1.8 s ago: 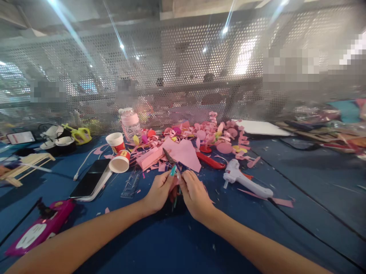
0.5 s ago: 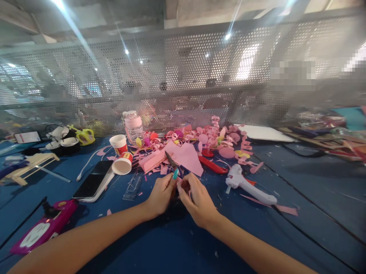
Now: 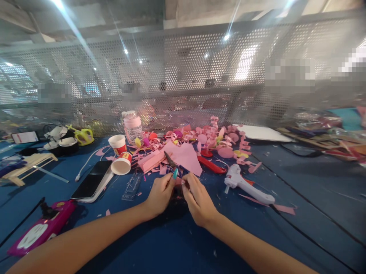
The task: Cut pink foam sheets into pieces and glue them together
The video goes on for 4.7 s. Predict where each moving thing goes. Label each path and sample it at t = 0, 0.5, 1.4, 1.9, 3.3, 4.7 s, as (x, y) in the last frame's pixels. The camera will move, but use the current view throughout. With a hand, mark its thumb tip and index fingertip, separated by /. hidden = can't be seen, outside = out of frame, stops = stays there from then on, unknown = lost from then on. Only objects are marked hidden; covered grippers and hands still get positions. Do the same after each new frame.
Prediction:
narrow pink foam strip: (178, 183) (177, 181) (178, 183) (174, 189) (174, 194) (174, 197)
right hand: (185, 184)/(183, 189) (184, 182)/(183, 190) (184, 182)/(184, 192) (178, 178)/(180, 191) stops

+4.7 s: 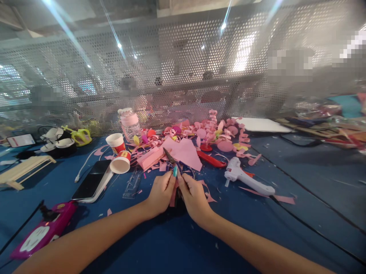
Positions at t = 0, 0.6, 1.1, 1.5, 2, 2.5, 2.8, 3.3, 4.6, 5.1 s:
right hand: (179, 177)/(183, 189) (182, 177)/(182, 188) (182, 174)/(181, 184) (181, 175)/(182, 187) (181, 174)/(183, 187) (180, 174)/(181, 187) (181, 173)/(183, 188) (181, 174)/(181, 185) (177, 175)/(178, 189) (184, 169)/(182, 183)

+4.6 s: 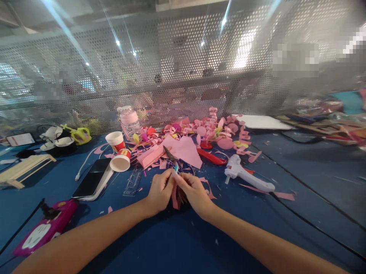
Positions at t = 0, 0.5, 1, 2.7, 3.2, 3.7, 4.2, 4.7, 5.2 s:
narrow pink foam strip: (174, 195) (174, 191) (175, 193) (175, 190) (176, 190) (176, 188) (177, 191) stops
right hand: (177, 173)/(179, 187) (184, 167)/(182, 180) (179, 170)/(180, 181) unknown

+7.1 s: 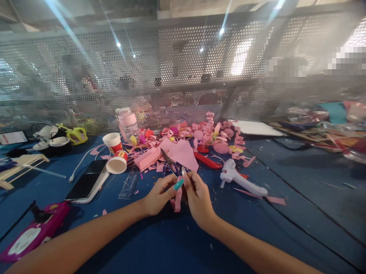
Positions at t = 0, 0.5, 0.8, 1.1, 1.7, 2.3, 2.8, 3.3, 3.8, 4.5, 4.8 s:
narrow pink foam strip: (179, 195) (181, 187) (177, 186) (177, 183) (179, 189) (178, 191) (178, 189) (178, 190) (174, 186) (177, 187) (177, 191)
left hand: (181, 183)/(176, 191) (185, 189)/(178, 175) (181, 184)/(176, 172) (179, 180)/(174, 169) (181, 188)/(180, 180) (182, 190)/(180, 177) (182, 187)/(179, 175) (183, 185)/(179, 175) (180, 178)/(175, 180) (183, 186)/(176, 178) (176, 177)/(176, 183)
right hand: (183, 176)/(183, 185) (186, 169)/(188, 178) (183, 174)/(184, 176) (186, 173)/(183, 176) (180, 182)/(185, 186) (180, 180)/(185, 186) (181, 177)/(184, 183) (181, 174)/(188, 182) (190, 167)/(186, 179) (180, 172)/(185, 183) (184, 170)/(189, 182)

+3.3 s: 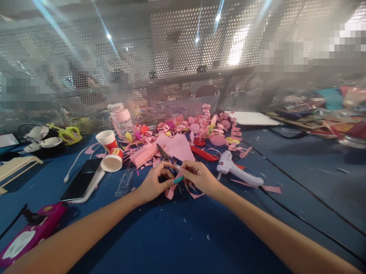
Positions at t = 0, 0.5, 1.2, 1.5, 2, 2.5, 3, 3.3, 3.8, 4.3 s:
narrow pink foam strip: (174, 184) (169, 181) (172, 182) (173, 185) (170, 186) (171, 188) (166, 182) (168, 177) (181, 184) (178, 184)
left hand: (179, 180)/(175, 170) (175, 172)/(171, 175) (178, 180)/(172, 173) (170, 172)/(172, 177) (172, 172)/(173, 175) (176, 173)/(172, 181) (172, 170)/(168, 177) (173, 173)/(170, 181) (173, 171)/(172, 180) (172, 172)/(174, 180)
right hand: (177, 169)/(184, 176) (184, 160)/(182, 173) (175, 166)/(180, 178) (179, 164)/(185, 176) (177, 167)/(182, 178) (174, 170)/(179, 182) (174, 185)/(174, 176) (174, 175)/(176, 178) (173, 171)/(177, 183) (173, 170)/(177, 182)

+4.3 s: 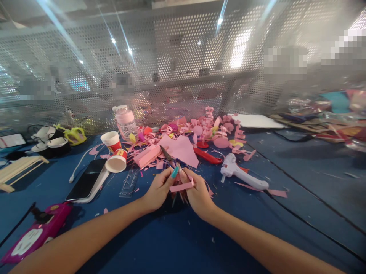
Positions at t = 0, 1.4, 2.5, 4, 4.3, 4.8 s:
narrow pink foam strip: (182, 186) (192, 188) (188, 180) (187, 176) (184, 171) (186, 172)
left hand: (177, 174)/(178, 182) (178, 179)/(176, 189) (178, 189)/(175, 185) (178, 189)/(176, 181) (180, 187)/(175, 177) (178, 187)/(176, 187)
right hand: (178, 172)/(181, 184) (175, 179)/(180, 189) (177, 173)/(178, 188) (175, 178)/(180, 191) (176, 172)/(179, 183) (178, 169)/(179, 188)

